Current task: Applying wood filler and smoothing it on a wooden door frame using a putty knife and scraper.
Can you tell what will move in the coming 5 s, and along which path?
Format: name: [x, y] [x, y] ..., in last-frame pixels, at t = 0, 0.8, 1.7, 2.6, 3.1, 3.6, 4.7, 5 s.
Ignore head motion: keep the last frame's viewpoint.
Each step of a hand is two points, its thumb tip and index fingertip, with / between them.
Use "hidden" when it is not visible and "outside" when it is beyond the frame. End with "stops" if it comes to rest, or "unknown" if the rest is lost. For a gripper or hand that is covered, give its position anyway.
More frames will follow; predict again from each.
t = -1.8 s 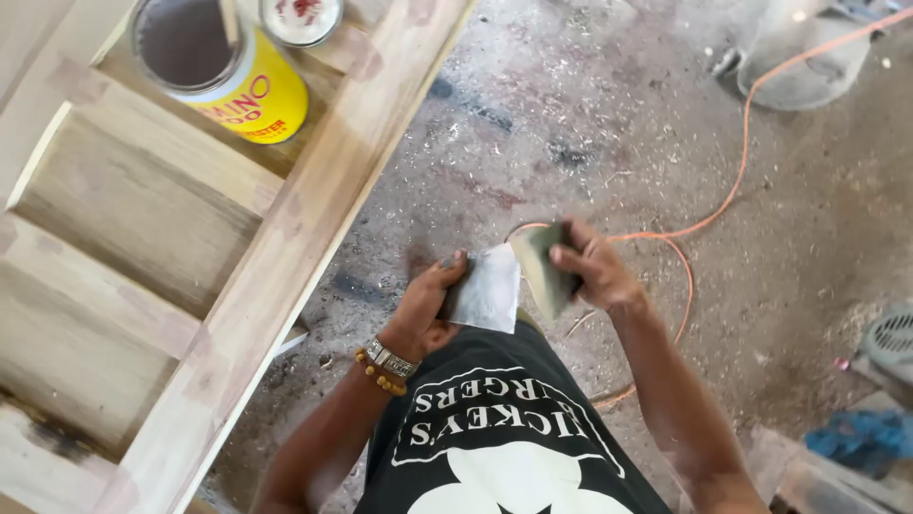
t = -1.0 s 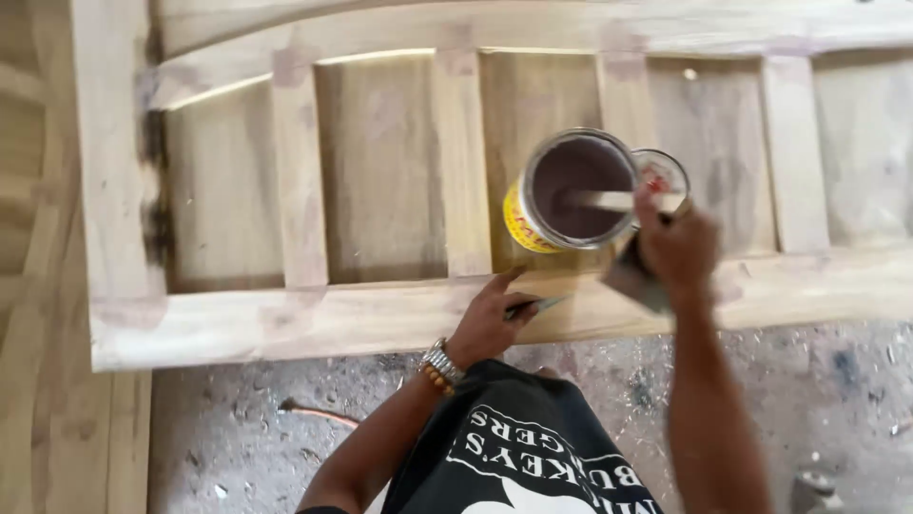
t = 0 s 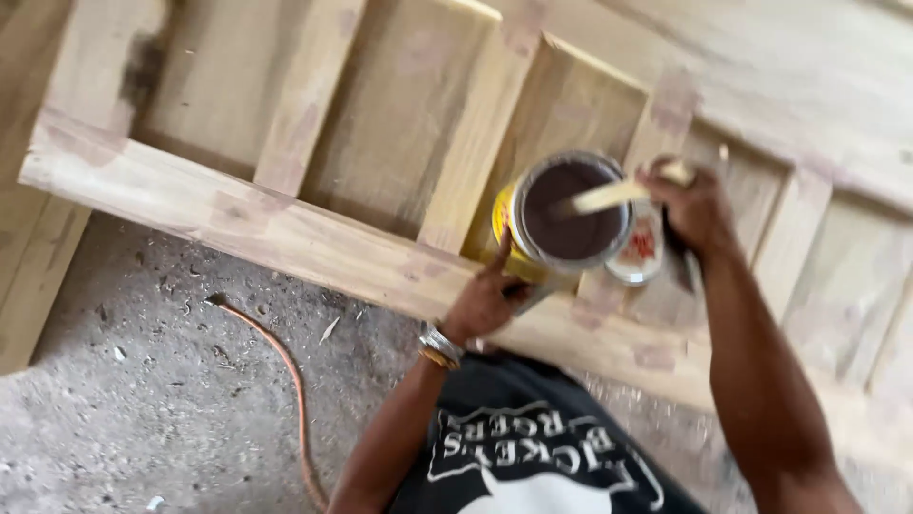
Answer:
metal scraper blade with black grip: [529, 296] [557, 225] hidden [573, 68] [480, 240] [545, 238] [537, 229] [510, 226]
metal scraper blade with black grip: [682, 263] [735, 340] hidden [698, 287] [681, 272] [774, 364] [654, 440] [707, 424]
wooden stirring stick: [622, 191] [723, 226] hidden [662, 216] [644, 198] [781, 244] [640, 234] [640, 234]
left hand: [526, 295]/[530, 283] [541, 201]/[537, 189] [504, 91]/[483, 47] [497, 49]/[534, 11] [432, 230]/[462, 229] [522, 217]/[525, 204] [534, 293]/[563, 218] [467, 192]/[520, 195]
right hand: [645, 176]/[646, 178] [795, 180]/[783, 214] [789, 141]/[794, 141] [693, 198]/[704, 212] [668, 185]/[680, 200] [821, 200]/[806, 225] [686, 433]/[655, 420] [730, 437]/[728, 419]

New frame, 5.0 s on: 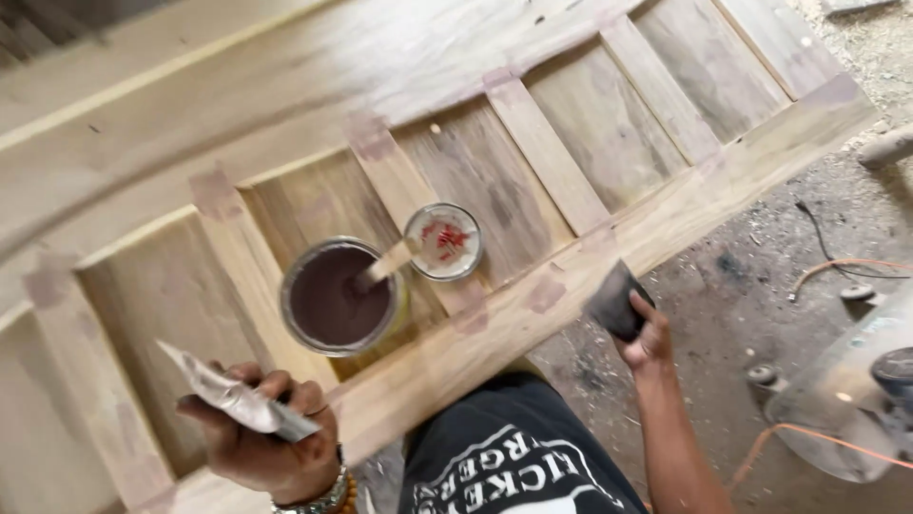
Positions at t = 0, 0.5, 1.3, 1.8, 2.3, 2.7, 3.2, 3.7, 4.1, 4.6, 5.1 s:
metal scraper blade with black grip: [240, 395] [469, 406] [471, 409] [471, 329] [473, 364] [418, 427] [358, 425] [481, 428] [583, 410] [825, 347] [881, 363]
metal scraper blade with black grip: [616, 301] [492, 242] [469, 241] [511, 282] [527, 342] [478, 373] [509, 427] [543, 402] [654, 420] [842, 364] outside
left hand: [175, 415]/[211, 377] [419, 418]/[444, 388] [418, 412]/[443, 385] [425, 344]/[453, 334] [407, 371]/[435, 340] [405, 449]/[401, 394] [317, 470]/[315, 416] [445, 432]/[456, 389] [527, 410]/[548, 371] [819, 361]/[811, 333] [817, 347]/[825, 323]
right hand: [635, 295]/[624, 283] [504, 258]/[490, 236] [474, 268]/[448, 247] [533, 303]/[494, 271] [538, 352]/[515, 357] [499, 411]/[449, 412] [516, 459]/[476, 467] [576, 440]/[522, 435] [634, 425]/[630, 414] [842, 399]/[815, 380] outside

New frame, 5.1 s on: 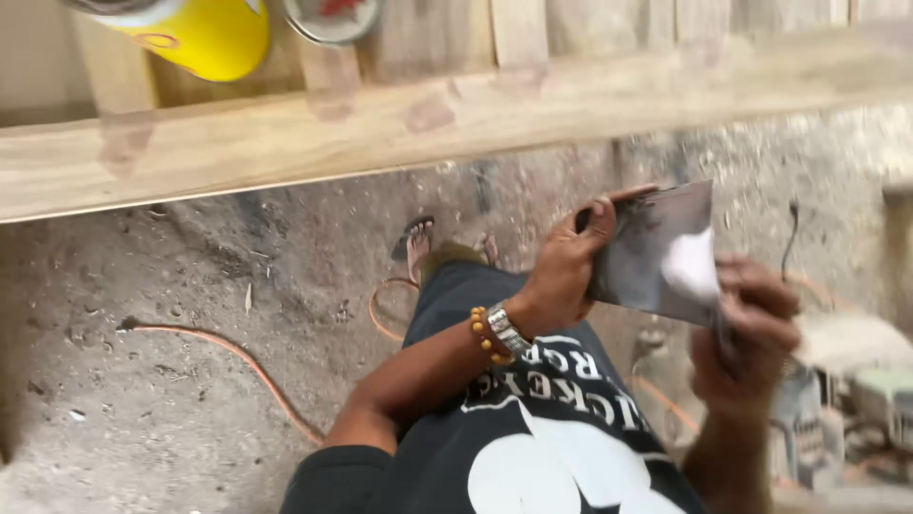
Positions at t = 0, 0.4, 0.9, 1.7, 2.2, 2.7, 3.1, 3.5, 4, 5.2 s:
metal scraper blade with black grip: [658, 251] [601, 263] [589, 249] [743, 240] [778, 184] [861, 205] [824, 171] [766, 234] [762, 241] [773, 227]
metal scraper blade with black grip: [722, 326] [665, 297] [676, 295] [807, 266] [811, 256] [848, 245] [796, 266] [903, 262] [829, 280] outside
left hand: [599, 203]/[638, 196] [594, 223]/[621, 223] [567, 182]/[610, 200] [717, 169]/[755, 174] [763, 155]/[782, 146] [841, 205]/[865, 185] [803, 176]/[826, 145] [743, 165]/[778, 169] [726, 188]/[755, 185] [751, 162]/[780, 171]
right hand: [702, 317]/[733, 307] [646, 339]/[645, 287] [648, 316]/[662, 270] [764, 296]/[809, 274] [755, 301]/[797, 260] [776, 278]/[811, 246] [745, 316]/[770, 277] [847, 282]/[894, 252] [790, 285]/[841, 272] [851, 276]/[910, 249]

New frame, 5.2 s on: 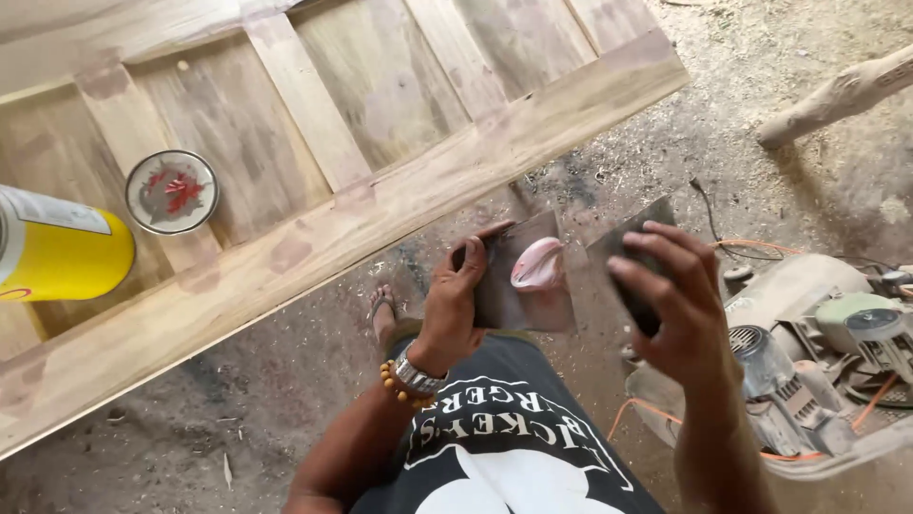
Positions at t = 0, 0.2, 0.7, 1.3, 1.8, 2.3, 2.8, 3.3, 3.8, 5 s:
metal scraper blade with black grip: [524, 276] [514, 273] [528, 270] [483, 244] [524, 267] [525, 272] [481, 241] [509, 259] [507, 261] [510, 270]
metal scraper blade with black grip: [635, 263] [591, 277] [620, 261] [601, 320] [608, 266] [615, 257] [553, 283] [579, 263] [569, 245] [560, 278]
left hand: [473, 237]/[512, 230] [483, 253]/[505, 234] [486, 246]/[512, 228] [426, 247]/[435, 203] [486, 251]/[513, 223] [474, 250]/[508, 223] [454, 268]/[477, 217] [456, 232]/[496, 219] [442, 232]/[483, 211] [473, 265]/[496, 237]
right hand: [600, 290]/[599, 265] [569, 330]/[548, 299] [622, 284]/[597, 247] [561, 345]/[561, 325] [584, 326]/[559, 292] [605, 262]/[597, 240] [549, 337]/[521, 311] [580, 297]/[556, 269] [584, 259]/[566, 238] [568, 325]/[528, 292]

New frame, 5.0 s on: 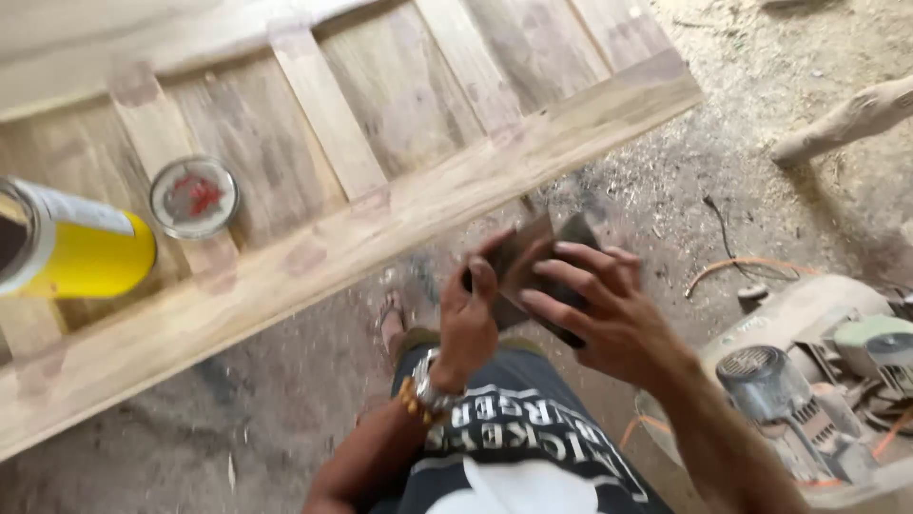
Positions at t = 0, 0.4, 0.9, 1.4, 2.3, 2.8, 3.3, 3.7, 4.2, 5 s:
metal scraper blade with black grip: [515, 267] [521, 278] [494, 246] [504, 263] [509, 235] [510, 261] [499, 237] [522, 258] [451, 219] [471, 230]
metal scraper blade with black grip: [565, 274] [597, 262] [542, 286] [574, 261] [545, 272] [566, 260] [541, 274] [594, 246] [576, 284] [517, 232]
left hand: [478, 262]/[501, 233] [465, 242]/[504, 225] [473, 258]/[488, 221] [450, 240]/[483, 222] [487, 246]/[504, 210] [447, 225]/[490, 212] [462, 245]/[489, 222] [474, 242]/[504, 222] [397, 222]/[415, 187] [414, 202]/[450, 185]
right hand: [573, 321]/[533, 289] [595, 276]/[578, 247] [542, 332]/[517, 307] [569, 294]/[542, 263] [531, 313]/[508, 292] [560, 280]/[556, 261] [543, 333]/[522, 307] [592, 271]/[571, 246] [551, 333]/[545, 305] [503, 262]/[498, 230]

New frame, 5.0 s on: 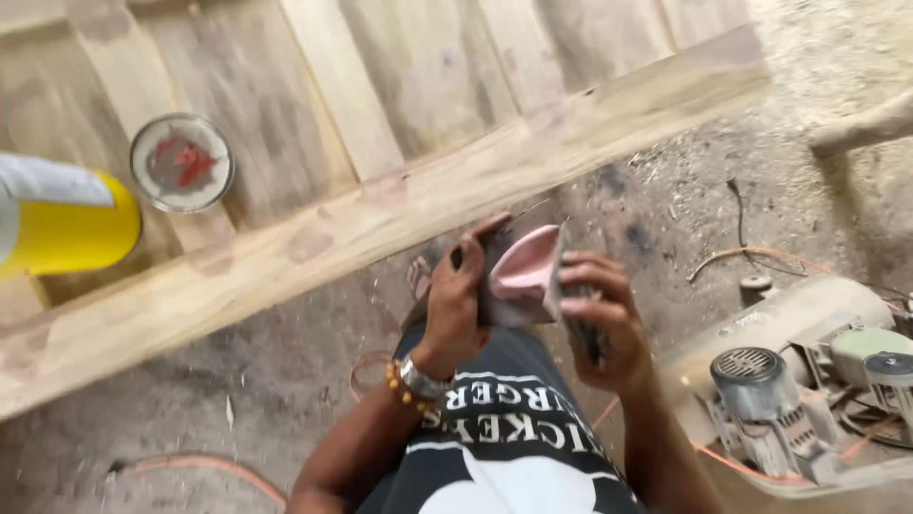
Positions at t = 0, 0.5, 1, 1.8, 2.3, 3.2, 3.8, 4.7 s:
metal scraper blade with black grip: [516, 274] [437, 213] [370, 205] [321, 218] [317, 225] [395, 179] [452, 148] [479, 143]
metal scraper blade with black grip: [572, 290] [521, 245] [535, 172] [497, 171] [436, 219] [584, 161] [606, 124] [626, 153]
left hand: [455, 238]/[495, 214] [401, 184]/[430, 188] [318, 178]/[353, 178] [260, 202]/[300, 190] [260, 213]/[301, 202] [344, 150]/[376, 150] [406, 116]/[434, 119] [435, 116]/[459, 115]
right hand: [549, 313]/[554, 293] [526, 290]/[496, 258] [544, 189]/[525, 163] [513, 185]/[495, 161] [428, 253]/[414, 226] [599, 196]/[569, 162] [608, 153]/[588, 128] [635, 190]/[607, 155]

